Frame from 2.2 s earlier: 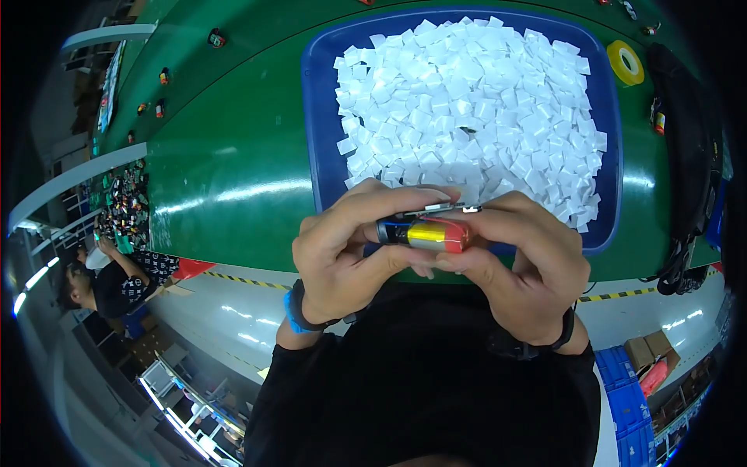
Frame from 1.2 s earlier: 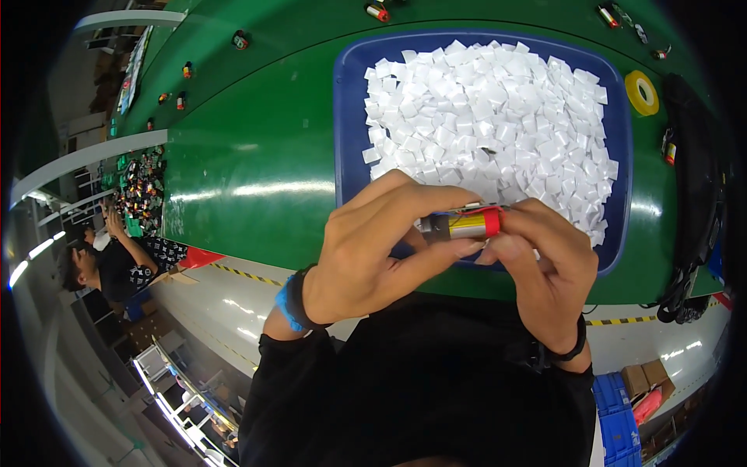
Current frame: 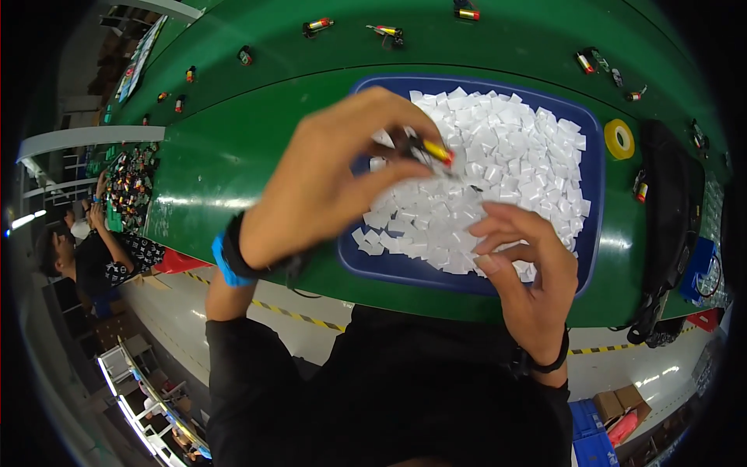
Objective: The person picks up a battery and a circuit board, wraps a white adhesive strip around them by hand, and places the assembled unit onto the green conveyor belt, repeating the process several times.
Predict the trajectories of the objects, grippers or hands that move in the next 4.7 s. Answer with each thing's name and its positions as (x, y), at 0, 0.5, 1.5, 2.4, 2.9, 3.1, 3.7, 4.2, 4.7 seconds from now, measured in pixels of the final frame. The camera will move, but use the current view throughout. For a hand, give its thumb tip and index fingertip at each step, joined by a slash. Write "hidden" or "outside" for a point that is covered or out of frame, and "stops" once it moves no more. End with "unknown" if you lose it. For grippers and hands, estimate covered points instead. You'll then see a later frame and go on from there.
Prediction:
battery and circuit board unit: (425, 149) (467, 230) (469, 219) (464, 246) (462, 253) (455, 238) (459, 260) (375, 26) (338, 16)
battery and circuit board unit: (388, 34) (388, 34) (388, 34) (388, 34) (388, 34) (388, 34) (388, 34) (339, 38) (314, 42)
left hand: (411, 164)/(427, 126) (443, 268)/(451, 263) (454, 237)/(458, 212) (443, 242)/(470, 228) (449, 276)/(469, 232) (449, 266)/(456, 211) (444, 273)/(451, 231) (405, 35)/(392, 33) (316, 44)/(317, 28)
right hand: (473, 256)/(481, 216) (481, 255)/(483, 236) (495, 227)/(507, 203) (471, 273)/(487, 260) (471, 267)/(481, 255) (475, 270)/(502, 242) (467, 274)/(474, 253) (471, 270)/(474, 236) (469, 275)/(468, 249)

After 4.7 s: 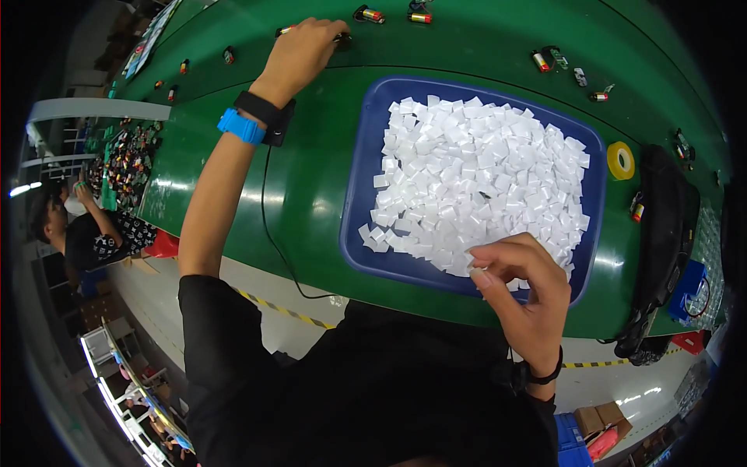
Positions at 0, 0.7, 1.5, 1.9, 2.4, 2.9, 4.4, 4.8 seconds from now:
battery and circuit board unit: (342, 37) (471, 227) (468, 199) (484, 217) (480, 255) (473, 248) (484, 224) (434, 132)
left hand: (344, 40)/(346, 24) (434, 230)/(456, 213) (447, 227)/(449, 193) (458, 227)/(466, 205) (455, 238)/(468, 249) (457, 252)/(480, 232) (467, 240)/(477, 212) (388, 11)/outside
right hand: (476, 275)/(479, 251) (442, 253)/(466, 229) (491, 250)/(502, 239) (491, 226)/(504, 201) (494, 261)/(504, 254) (485, 266)/(498, 266) (491, 250)/(512, 212) (504, 257)/(524, 216)

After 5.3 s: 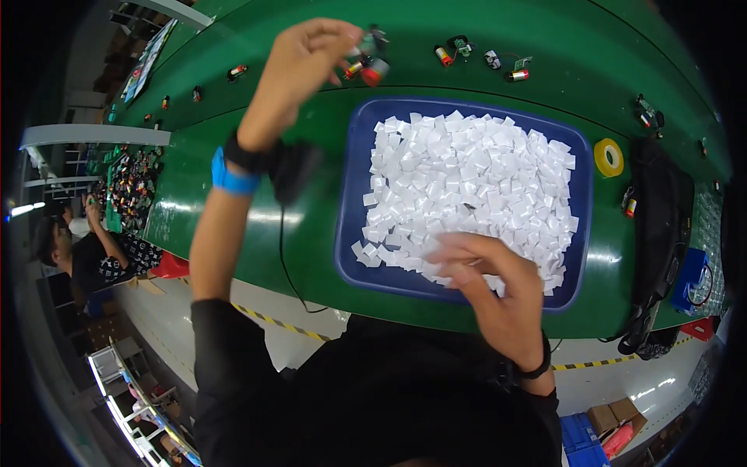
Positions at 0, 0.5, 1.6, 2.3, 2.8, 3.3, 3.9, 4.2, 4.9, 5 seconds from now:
battery and circuit board unit: (372, 58) (447, 226) (454, 233) (450, 238) (461, 255) (446, 284) (462, 268) (454, 269) stops
left hand: (353, 44)/(354, 39) (406, 229)/(407, 199) (428, 247)/(435, 245) (429, 266)/(435, 242) (433, 263)/(440, 234) (444, 252)/(455, 237) (453, 270)/(471, 250) (457, 288)/(467, 255) (436, 282)/(442, 241) (435, 282)/(445, 243)
right hand: (444, 276)/(444, 236) (414, 256)/(443, 209) (471, 274)/(481, 254) (514, 226)/(524, 201) (477, 273)/(481, 244) (466, 287)/(469, 277) (478, 284)/(480, 272) (482, 277)/(479, 269) (457, 286)/(480, 260) (459, 290)/(481, 263)

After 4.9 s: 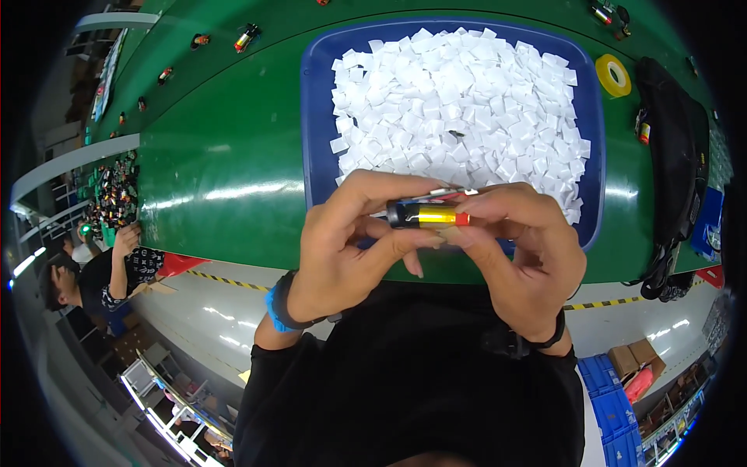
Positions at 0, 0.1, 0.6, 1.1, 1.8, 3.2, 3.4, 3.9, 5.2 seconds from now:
battery and circuit board unit: (430, 210) (435, 214) (436, 214) (415, 185) (418, 148) (231, 7) stops
battery and circuit board unit: outside outside outside outside outside (419, 182) (432, 190) (443, 204) (434, 198)
left hand: (424, 233)/(424, 180) (424, 234)/(428, 183) (421, 232)/(425, 186) (435, 196)/(436, 165) (415, 131)/(423, 122) (410, 209)/(408, 202) (414, 213)/(417, 203) (429, 238)/(437, 196) (439, 250)/(413, 201)
right hand: (452, 236)/(475, 199) (455, 240)/(477, 203) (458, 230)/(478, 191) (457, 209)/(477, 153) (446, 193)/(446, 137) (463, 218)/(465, 194) (475, 219)/(474, 196) (477, 238)/(473, 224) (475, 226)/(482, 211)

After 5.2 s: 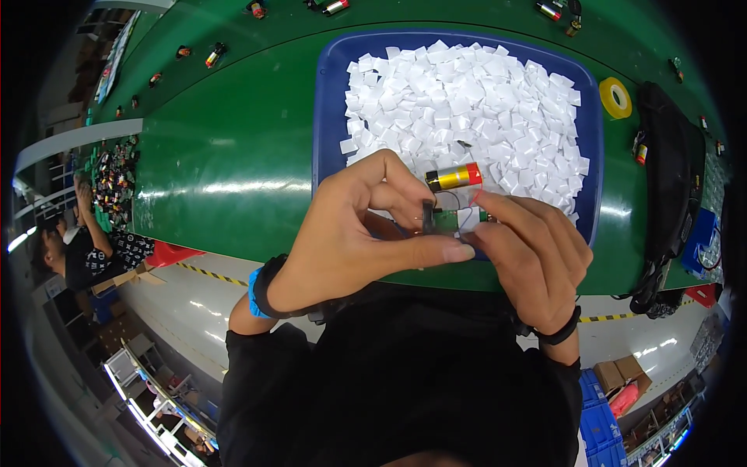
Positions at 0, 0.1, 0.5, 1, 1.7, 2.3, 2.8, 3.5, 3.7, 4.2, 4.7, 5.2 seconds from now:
battery and circuit board unit: (454, 198) (454, 202) (451, 199) (467, 212) (446, 228) (424, 230) (420, 201) (456, 214) (462, 206) (444, 139) (330, 59) (251, 22)
battery and circuit board unit: (334, 6) (334, 6) (334, 6) (334, 6) (334, 6) (334, 6) (334, 6) (334, 6) (334, 6) (334, 6) (272, 21) (417, 209)
left hand: (445, 252)/(424, 204) (451, 259)/(424, 208) (438, 254)/(422, 199) (431, 237)/(436, 198) (423, 182)/(452, 178) (430, 250)/(458, 208) (427, 231)/(437, 185) (438, 241)/(443, 193) (439, 227)/(444, 184) (442, 156)/(438, 112) (266, 25)/(252, 17) (387, 205)/(407, 178)
right hand: (480, 232)/(489, 217) (479, 236)/(488, 221) (494, 215)/(509, 191) (474, 232)/(475, 191) (469, 244)/(482, 242) (467, 257)/(475, 246) (466, 239)/(491, 210) (457, 241)/(462, 212) (458, 227)/(463, 204) (464, 201)/(472, 186) (512, 231)/(553, 255) (432, 220)/(452, 194)

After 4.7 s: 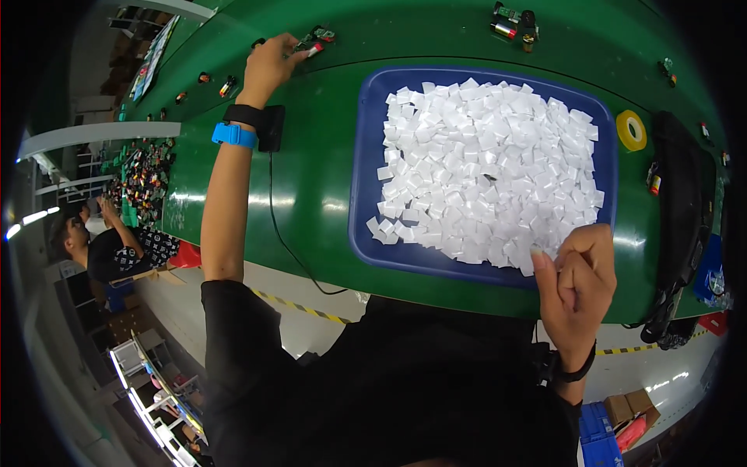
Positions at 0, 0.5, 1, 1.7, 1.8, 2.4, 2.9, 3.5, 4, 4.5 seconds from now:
battery and circuit board unit: (377, 100) (304, 56) stops
battery and circuit board unit: (310, 46) (451, 233) (497, 275) (483, 262) (484, 261) (486, 258) (478, 255) (475, 260) (483, 267) (481, 248)
left hand: (305, 49)/(292, 40) (417, 230)/(437, 208) (443, 244)/(470, 225) (454, 249)/(458, 236) (456, 252)/(459, 236) (458, 252)/(456, 230) (457, 250)/(455, 217) (449, 264)/(468, 228) (464, 272)/(481, 239) (463, 233)/(465, 225)
right hand: (528, 258)/(563, 280) (456, 246)/(475, 223) (510, 285)/(530, 256) (488, 272)/(513, 253) (489, 272)/(513, 251) (487, 270)/(509, 248) (487, 275)/(500, 250) (488, 277)/(494, 259) (497, 283)/(500, 259) (493, 259)/(490, 244)

